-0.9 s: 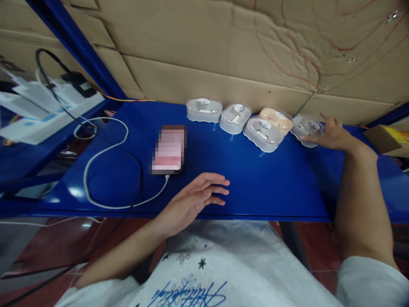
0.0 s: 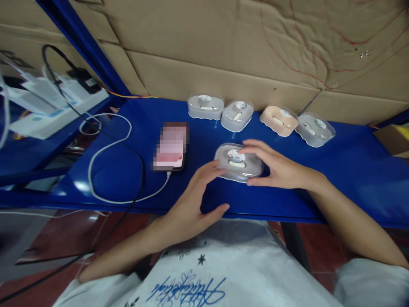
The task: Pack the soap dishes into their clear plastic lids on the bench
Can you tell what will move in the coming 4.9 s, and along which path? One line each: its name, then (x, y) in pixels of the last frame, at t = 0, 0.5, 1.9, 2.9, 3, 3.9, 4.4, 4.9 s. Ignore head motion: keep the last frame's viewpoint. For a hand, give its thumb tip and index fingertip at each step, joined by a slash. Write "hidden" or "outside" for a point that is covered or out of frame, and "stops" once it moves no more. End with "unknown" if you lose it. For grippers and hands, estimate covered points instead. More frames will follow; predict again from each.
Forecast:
grey slotted soap dish shell: (238, 165) (231, 185) (267, 129) (277, 129) (277, 138) stops
clear plastic lid with sticker: (239, 159) (253, 144) (271, 153) stops
grey slotted soap dish shell: (237, 118) (237, 118) (237, 118) (237, 118) (237, 118) (234, 135) (226, 140) (226, 140)
clear plastic lid with sticker: (238, 112) (238, 112) (238, 112) (238, 112) (238, 112) (233, 126) (229, 123) (233, 118)
left hand: (225, 207)/(226, 171) (224, 207)/(217, 162) (222, 205)/(231, 188) (217, 199)/(226, 176) (214, 197)/(225, 176) (229, 211)/(233, 182) (226, 203)/(228, 177) (225, 204)/(228, 183)
right hand: (249, 186)/(239, 155) (260, 160)/(255, 140) (267, 139)/(269, 125) (242, 142)/(235, 127) (238, 139)/(232, 121) (218, 135)/(222, 112) (226, 146)/(214, 117) (226, 130)/(222, 114)

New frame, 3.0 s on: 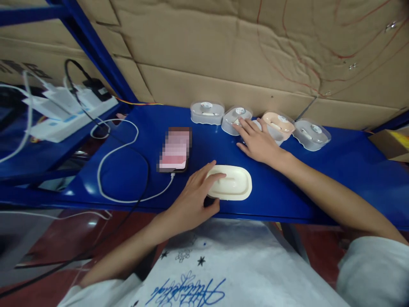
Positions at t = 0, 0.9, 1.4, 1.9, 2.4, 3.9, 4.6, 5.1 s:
cream soap dish base tray: (229, 182) (225, 191) (226, 190) (227, 190) (227, 191) (223, 186) (221, 183) (223, 183)
grey slotted soap dish shell: (235, 123) (234, 139) (226, 144) (226, 144) (222, 145) (259, 162) (267, 176) (268, 175)
clear plastic lid with sticker: (237, 117) (233, 130) (230, 127) (233, 123) (238, 128) stops
left hand: (214, 198)/(226, 177) (229, 211)/(232, 183) (227, 203)/(228, 178) (226, 204)/(228, 184) (226, 205)/(228, 187) (224, 203)/(226, 185) (221, 198)/(224, 180) (225, 203)/(226, 182)
right hand: (238, 143)/(232, 126) (218, 139)/(223, 118) (226, 149)/(215, 122) (227, 134)/(222, 120) (216, 154)/(214, 139) (263, 181)/(253, 153) (269, 196)/(261, 171) (266, 155)/(254, 144)

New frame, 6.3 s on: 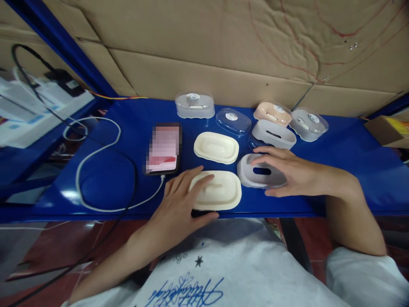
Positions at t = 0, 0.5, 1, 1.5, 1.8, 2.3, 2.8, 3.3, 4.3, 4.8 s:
cream soap dish base tray: (215, 190) (217, 188) (221, 180) (216, 177) (216, 179) (222, 180) (227, 181) (224, 178) hidden hidden
grey slotted soap dish shell: (261, 171) (257, 169) (228, 180) (226, 182) (225, 184) (221, 182) (227, 182) (223, 178) (225, 133) (229, 116)
clear plastic lid with sticker: (233, 121) (233, 121) (233, 121) (233, 121) (233, 121) (233, 121) (232, 119) (232, 161) (226, 126) (230, 110)
left hand: (211, 208)/(213, 179) (221, 211)/(206, 168) (219, 202)/(197, 151) (209, 186)/(216, 170) (208, 187)/(218, 168) (211, 187)/(218, 171) (205, 181)/(216, 169) (197, 166)/(216, 164) (193, 162)/(216, 160) (201, 170)/(221, 170)
right hand: (265, 190)/(251, 167) (261, 199)/(249, 157) (233, 207)/(219, 170) (233, 205)/(216, 176) (234, 205)/(218, 179) (233, 209)/(217, 168) (223, 128)/(227, 104) (237, 184)/(217, 139) (228, 150)/(215, 114) (227, 129)/(219, 97)

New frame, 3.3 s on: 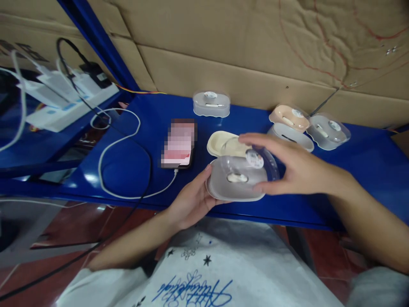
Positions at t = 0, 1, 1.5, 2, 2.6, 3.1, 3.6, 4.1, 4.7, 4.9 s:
grey slotted soap dish shell: (291, 138) (291, 138) (291, 138) (291, 138) (291, 138) (281, 137) (264, 154) (256, 159) (236, 175) (234, 176)
grey slotted soap dish shell: (237, 179) (243, 133) (245, 117) (250, 117) stops
clear plastic lid with sticker: (250, 162) (244, 126) (246, 110) (251, 112) stops
cream soap dish base tray: (227, 144) (227, 144) (227, 144) (231, 146) (230, 179) (230, 181) (231, 185) (233, 189) (234, 183) (236, 176)
left hand: (212, 164)/(230, 164) (208, 159)/(230, 160) (216, 169)/(235, 170) (220, 175)/(238, 180) (209, 161)/(230, 164) (210, 162)/(229, 165) (205, 161)/(227, 168) (208, 163)/(230, 171) (206, 163)/(233, 169) (214, 172)/(228, 172)
right hand: (252, 186)/(236, 139) (243, 151)/(234, 114) (242, 130)/(237, 97) (232, 163)/(227, 139) (266, 157)/(260, 135) (279, 142)/(276, 137) (277, 131)/(268, 136) (264, 137)/(254, 139) (238, 198)/(223, 193) (234, 203)/(218, 199)

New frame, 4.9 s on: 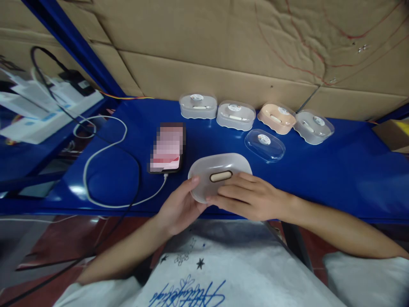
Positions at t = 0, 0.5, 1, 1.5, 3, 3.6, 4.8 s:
grey slotted soap dish shell: (220, 177) (223, 179) (224, 185) (223, 185) (241, 100) stops
clear plastic lid with sticker: (265, 145) (261, 142) (228, 173) (224, 180) (241, 94) stops
peach slotted soap dish shell: (277, 119) (277, 119) (277, 119) (277, 119) (271, 117) (258, 145) (226, 188)
clear plastic lid with sticker: (279, 115) (279, 115) (279, 115) (279, 115) (273, 111) (260, 140) (248, 140)
left hand: (201, 174)/(216, 173) (202, 169)/(218, 166) (200, 168)/(223, 171) (196, 166)/(222, 169) (212, 184)/(225, 187) (216, 194)/(229, 189) (227, 208)/(218, 170)
right hand: (224, 203)/(207, 201) (255, 156)/(255, 126) (237, 200)/(221, 167) (232, 203)/(212, 178) (261, 115)/(266, 95) (256, 158)/(252, 130) (239, 214)/(220, 187)

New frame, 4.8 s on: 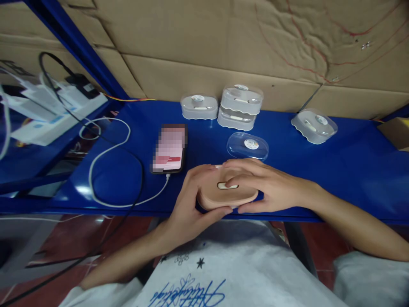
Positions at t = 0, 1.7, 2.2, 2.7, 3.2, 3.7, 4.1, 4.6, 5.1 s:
peach slotted soap dish shell: (227, 188) (229, 159) (234, 160) (242, 138) (215, 171) (214, 174) (213, 172) (220, 178) (219, 175)
clear plastic lid with sticker: (247, 146) (247, 146) (247, 146) (247, 146) (247, 146) (247, 146) (247, 146) (247, 139) (220, 170)
cream soap dish base tray: (228, 186) (242, 200) (201, 177) (212, 181) (212, 181) (215, 175) (213, 173) (220, 178) (219, 175)
left hand: (229, 208)/(219, 169) (226, 244)/(207, 186) (179, 171)/(191, 154) (186, 169)/(209, 166) (188, 164)/(215, 161) (183, 162)/(213, 161) (187, 163)/(208, 158) (195, 166)/(213, 163) (192, 161)/(221, 161)
right hand: (240, 213)/(221, 186) (245, 185)/(232, 169) (236, 174)/(229, 157) (258, 145)/(253, 145) (230, 195)/(218, 181) (230, 199)/(213, 187) (235, 200)/(218, 175) (249, 154)/(248, 129) (231, 197)/(222, 154)

